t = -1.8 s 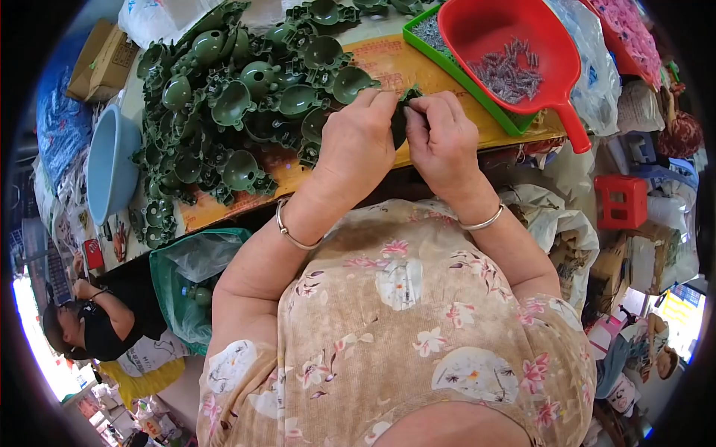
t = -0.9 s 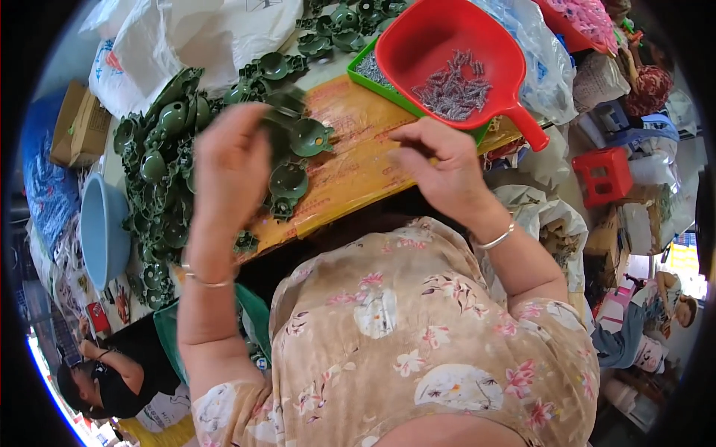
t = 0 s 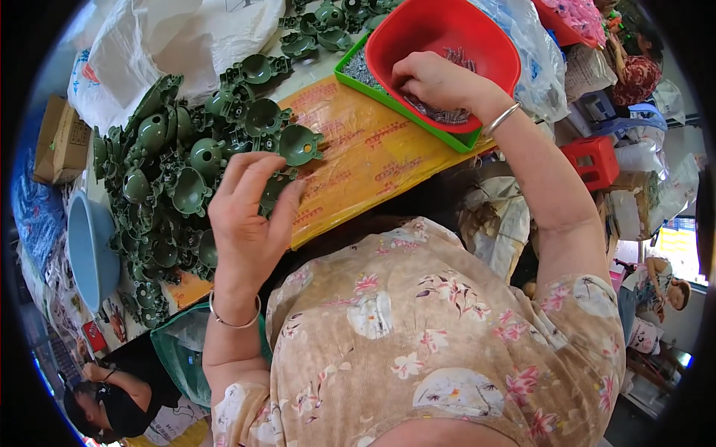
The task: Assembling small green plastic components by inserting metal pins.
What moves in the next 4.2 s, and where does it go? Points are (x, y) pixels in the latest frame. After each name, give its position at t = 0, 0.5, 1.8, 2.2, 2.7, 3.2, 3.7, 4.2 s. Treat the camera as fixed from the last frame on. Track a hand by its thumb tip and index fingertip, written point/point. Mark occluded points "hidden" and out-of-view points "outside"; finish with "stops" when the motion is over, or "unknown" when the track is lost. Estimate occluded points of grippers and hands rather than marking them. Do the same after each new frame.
tangled bunch of small metal springs: (407, 94) (399, 89) (356, 158) (376, 157) (370, 155) (363, 165) (378, 164) (373, 166)
left hand: (290, 182)/(280, 161) (356, 207)/(352, 187) (340, 170)/(344, 152) (360, 168)/(357, 152) (366, 160)/(368, 149) (357, 160)/(364, 152) (354, 160)/(360, 171) (361, 158)/(367, 167)
right hand: (409, 85)/(396, 86) (391, 79)/(389, 79) (363, 161)/(356, 155) (380, 146)/(369, 147) (375, 152)/(368, 148) (376, 167)/(372, 161) (383, 159)/(383, 153) (381, 164)/(383, 158)

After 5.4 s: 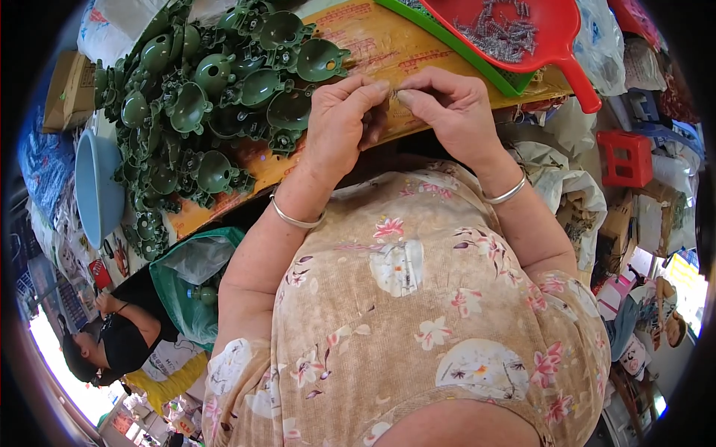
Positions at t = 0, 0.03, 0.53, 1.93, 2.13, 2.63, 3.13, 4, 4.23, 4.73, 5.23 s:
tangled bunch of small metal springs: (394, 94) (394, 94) (397, 83) (413, 101) (413, 101) (413, 101) (413, 101) (413, 101) (413, 101) (411, 101) (412, 87)
left hand: (381, 84)/(385, 104) (381, 83)/(385, 104) (383, 78)/(390, 89) (376, 104)/(375, 93) (376, 98)/(375, 89) (400, 82)/(402, 80) (403, 72)/(409, 76) (395, 71)/(395, 81) (395, 72)/(396, 82) (380, 74)/(384, 62) (404, 86)/(411, 78)
right hand: (404, 93)/(401, 97) (405, 92)/(401, 95) (408, 83)/(405, 83) (431, 81)/(430, 75) (427, 74)/(425, 66) (418, 76)/(416, 70) (415, 83)/(410, 86) (406, 87)/(404, 88) (428, 68)/(431, 62) (433, 93)/(417, 87) (417, 88)/(411, 97)

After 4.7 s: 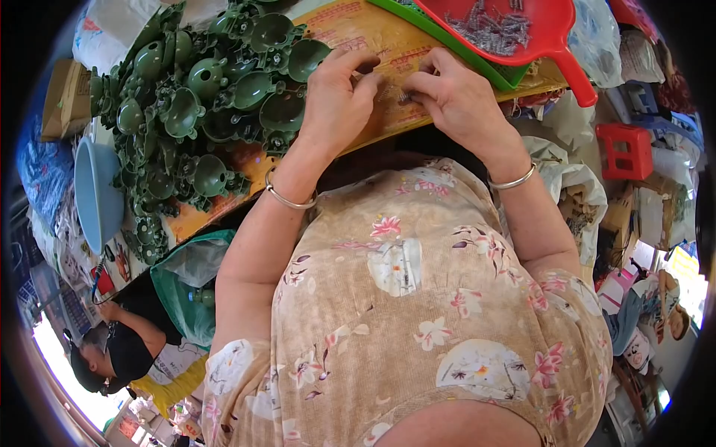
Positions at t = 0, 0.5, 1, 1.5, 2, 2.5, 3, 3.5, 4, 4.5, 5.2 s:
tangled bunch of small metal springs: (405, 98) (404, 84) (409, 70) (409, 73) (400, 90) (403, 86) (428, 72) (426, 90) (408, 87) (409, 73) (408, 92)
left hand: (373, 73)/(377, 60) (397, 83)/(404, 75) (388, 73)/(395, 80) (391, 72)/(396, 85) (388, 74)/(385, 97) (393, 74)/(397, 86) (385, 81)/(381, 94) (362, 99)/(363, 93) (405, 85)/(408, 84) (395, 85)/(401, 81) (394, 69)/(393, 94)
right hand: (427, 90)/(411, 84) (411, 85)/(405, 94) (423, 67)/(415, 75) (420, 75)/(417, 68) (412, 100)/(408, 88) (409, 92)/(408, 91) (435, 71)/(432, 62) (434, 88)/(438, 84) (416, 91)/(409, 90) (419, 80)/(411, 71) (420, 95)/(416, 79)

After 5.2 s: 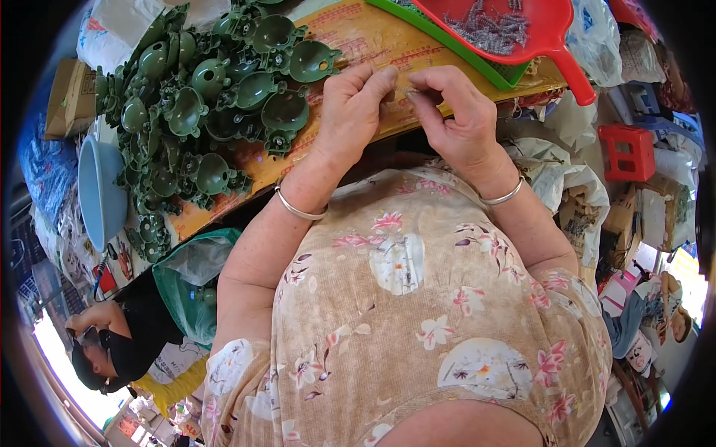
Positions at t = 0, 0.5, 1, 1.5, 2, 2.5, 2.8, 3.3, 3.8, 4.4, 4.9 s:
tangled bunch of small metal springs: (407, 91) (409, 92) (414, 70) (417, 76) (394, 104) (433, 82) hidden hidden hidden hidden hidden
left hand: (394, 69)/(393, 94) (392, 68)/(390, 99) (392, 63)/(390, 96) (392, 70)/(390, 101) (391, 105)/(391, 108) (401, 101)/(394, 104) (399, 76)/(396, 68) (394, 74)/(395, 62) (345, 29)/(344, 20) outside outside
right hand: (420, 94)/(415, 78) (420, 94)/(419, 80) (424, 74)/(416, 67) (420, 87)/(416, 82) (399, 111)/(395, 121) (438, 91)/(442, 86) (455, 83)/(456, 74) (444, 78)/(443, 76) (431, 96)/(436, 95) (409, 63)/(402, 50) (413, 48)/(404, 41)

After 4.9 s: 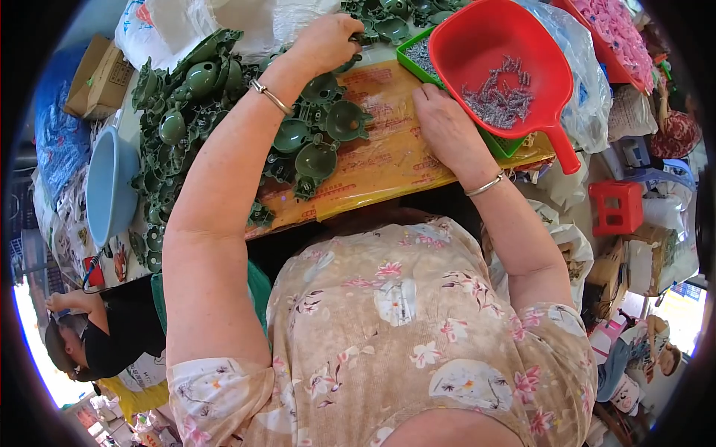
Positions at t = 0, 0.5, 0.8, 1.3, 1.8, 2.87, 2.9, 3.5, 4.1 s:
green plastic shell half: (358, 38) (386, 55) (377, 53) (359, 188) (372, 190) (386, 189) (385, 189) (345, 142) hidden
green plastic shell half: hidden (366, 83) (371, 75) (371, 75) (371, 75) (371, 75) (371, 75) (371, 75) (381, 73)
small metal spring: hidden hidden hidden hidden (434, 121) (390, 171) (389, 173) hidden hidden
left hand: (357, 47)/(356, 30) (387, 64)/(389, 49) (385, 60)/(385, 41) (374, 177)/(377, 167) (379, 181)/(386, 155) (383, 184)/(386, 148) (383, 183)/(385, 148) (338, 132)/(345, 98) (360, 68)/(375, 48)
right hand: (430, 115)/(422, 108) (455, 136)/(451, 128) (450, 121)/(445, 113) (442, 119)/(439, 114) (444, 120)/(437, 113) (399, 173)/(401, 164) (399, 174)/(401, 166) (405, 126)/(399, 114) (411, 142)/(405, 134)

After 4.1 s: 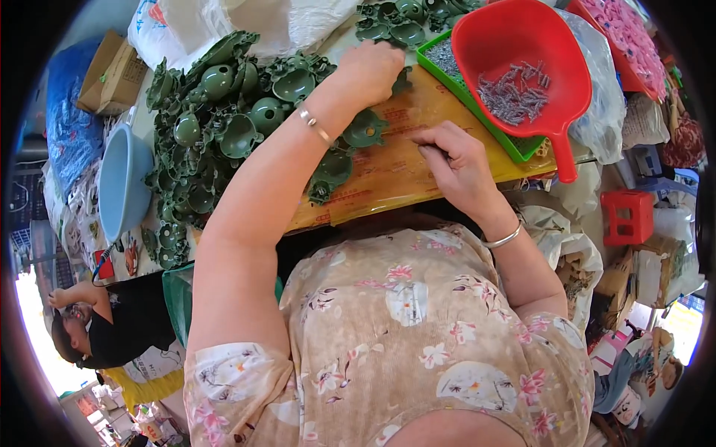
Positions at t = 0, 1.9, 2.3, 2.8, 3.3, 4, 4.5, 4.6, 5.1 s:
green plastic shell half: (397, 78) (384, 117) hidden hidden hidden hidden hidden hidden hidden
green plastic shell half: (375, 31) (375, 31) (375, 31) (379, 10) (349, 54) (379, 100) (391, 123) (392, 124) (394, 135)
small metal spring: hidden hidden hidden (414, 163) (417, 152) (400, 133) (399, 152) (399, 153) (398, 164)
left hand: (377, 73)/(392, 53) (371, 85)/(390, 92) (270, 24)/outside (375, 40)/(382, 34) (336, 49)/(342, 44) (380, 83)/(389, 60) (380, 85)/(398, 94) (382, 88)/(397, 97) (381, 97)/(403, 106)
right hand: (426, 150)/(420, 142) (413, 153)/(411, 141) (408, 164)/(408, 161) (420, 167)/(417, 159) (424, 155)/(422, 150) (417, 142)/(412, 132) (409, 155)/(407, 148) (409, 158)/(405, 149) (406, 165)/(405, 156)

